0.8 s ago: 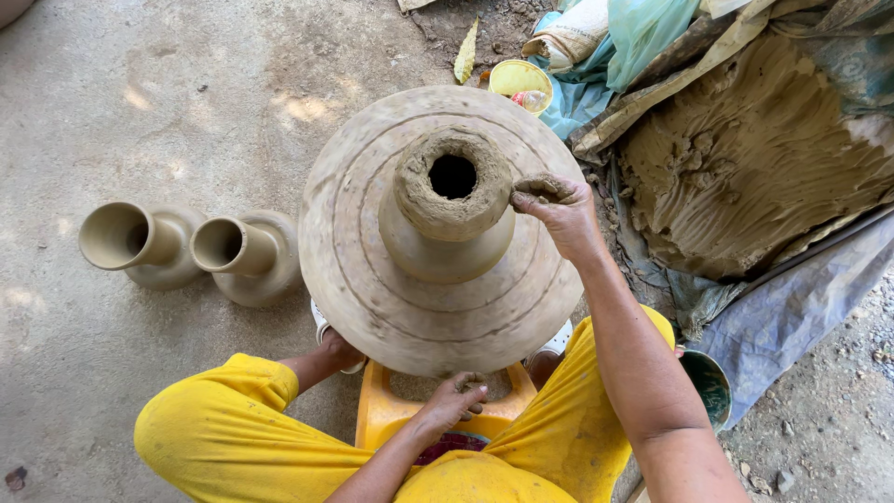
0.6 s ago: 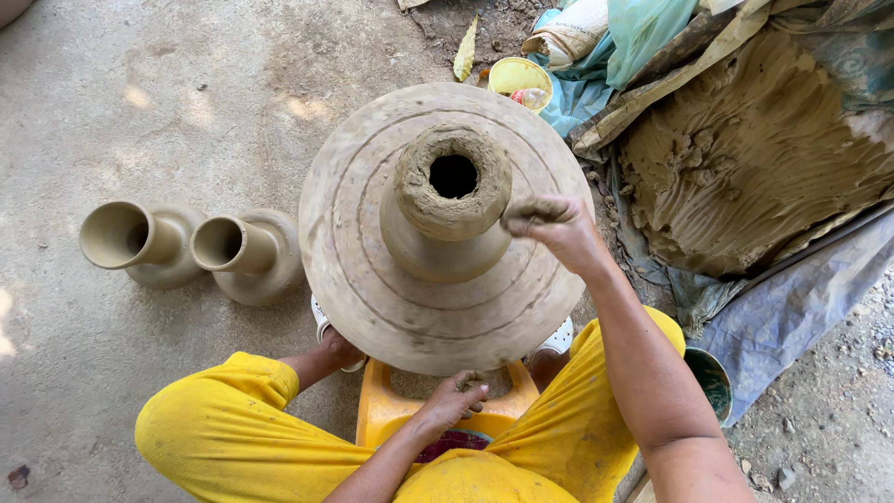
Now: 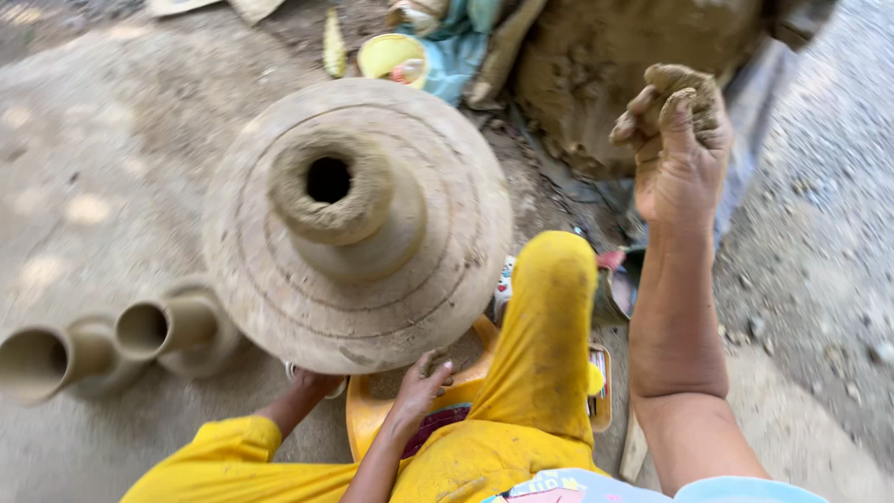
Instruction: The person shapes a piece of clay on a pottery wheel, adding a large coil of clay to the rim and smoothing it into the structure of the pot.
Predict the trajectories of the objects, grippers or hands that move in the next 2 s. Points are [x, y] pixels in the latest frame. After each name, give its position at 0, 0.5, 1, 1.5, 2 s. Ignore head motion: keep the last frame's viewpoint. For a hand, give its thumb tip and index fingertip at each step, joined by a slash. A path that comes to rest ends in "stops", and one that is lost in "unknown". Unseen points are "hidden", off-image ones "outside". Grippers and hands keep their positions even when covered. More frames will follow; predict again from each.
dark green water bucket: [624, 281] [624, 281] [624, 281] [622, 292] [606, 319]
left hand: [449, 363]/[444, 350] [447, 368]/[442, 352] [435, 381]/[426, 368] [435, 385]/[426, 372] [456, 375]/[447, 364]
right hand: [673, 93]/[666, 77] [822, 139]/outside [636, 312]/[637, 290] [597, 320]/[592, 317] [570, 348]/[569, 345]

